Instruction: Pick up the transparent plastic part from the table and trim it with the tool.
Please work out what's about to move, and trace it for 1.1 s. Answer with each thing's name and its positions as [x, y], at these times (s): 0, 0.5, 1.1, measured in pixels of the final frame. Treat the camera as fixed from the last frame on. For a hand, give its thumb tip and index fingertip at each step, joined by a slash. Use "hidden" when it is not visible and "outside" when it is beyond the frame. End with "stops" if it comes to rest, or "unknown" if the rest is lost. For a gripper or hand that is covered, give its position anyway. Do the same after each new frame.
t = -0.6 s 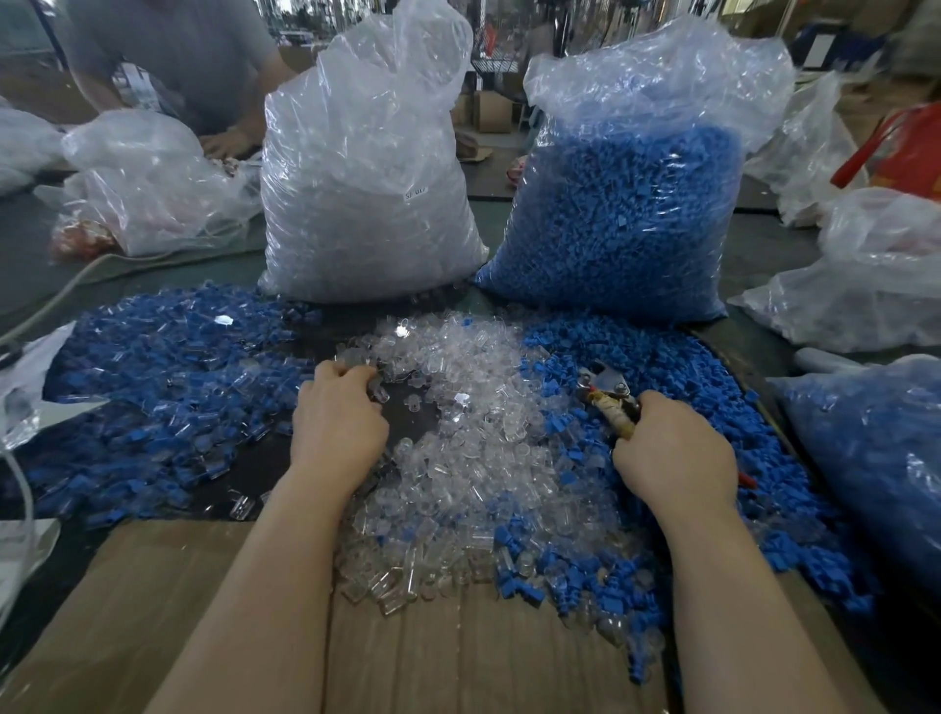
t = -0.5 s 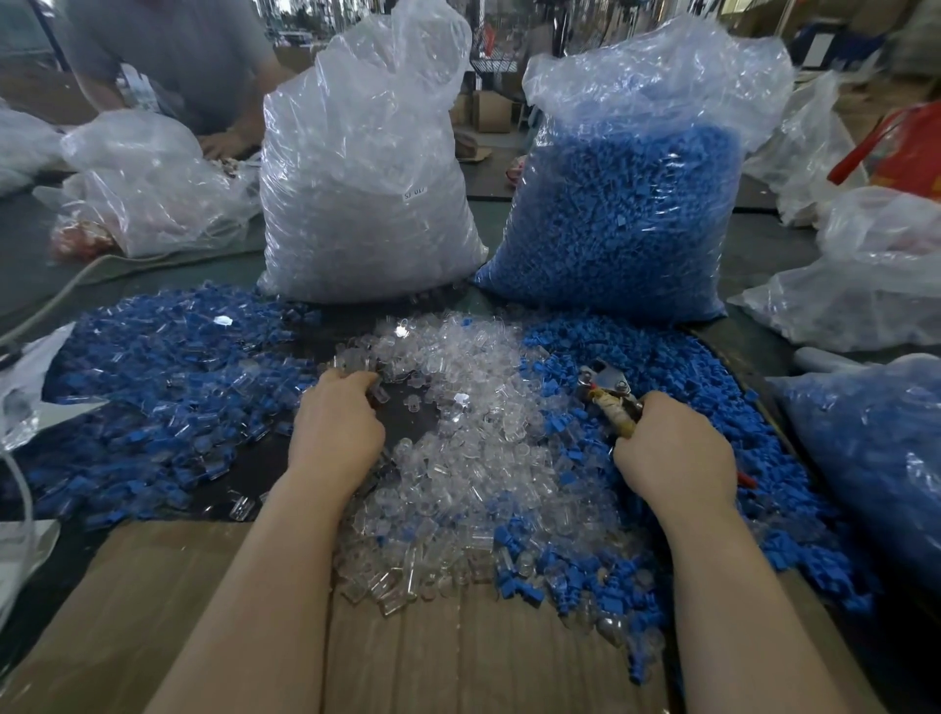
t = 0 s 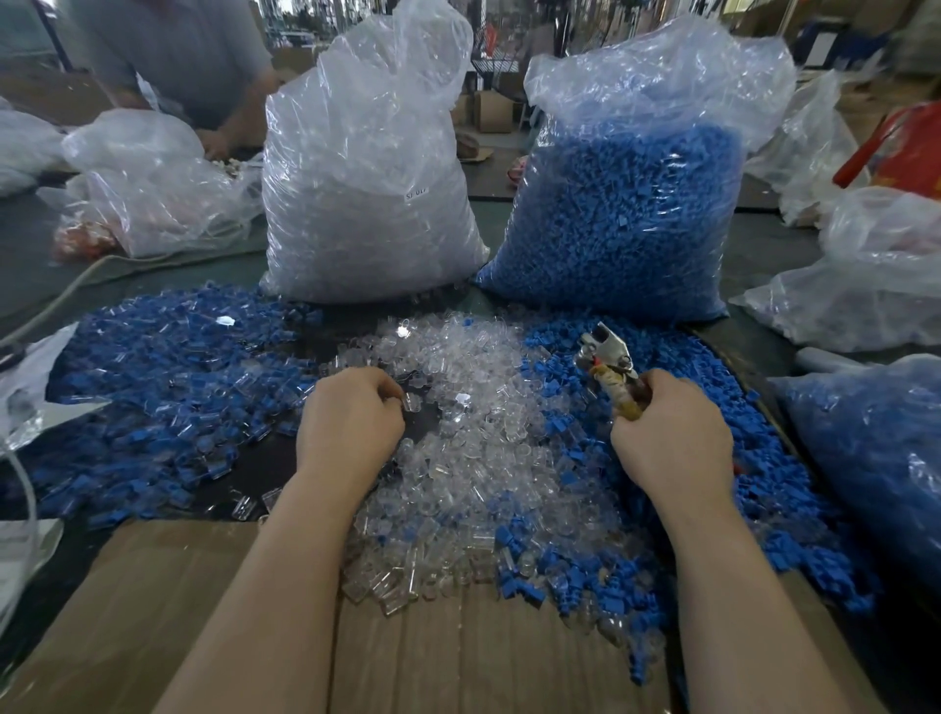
metal cutting pliers with taped handles: [615, 375] [601, 352] [588, 390]
small transparent plastic part: [407, 400] [432, 415] hidden
left hand: [385, 393]/[399, 389] [426, 407]/[426, 397] [469, 379]/[467, 384]
right hand: [626, 409]/[636, 406] [590, 383]/[600, 375] [584, 427]/[607, 395]

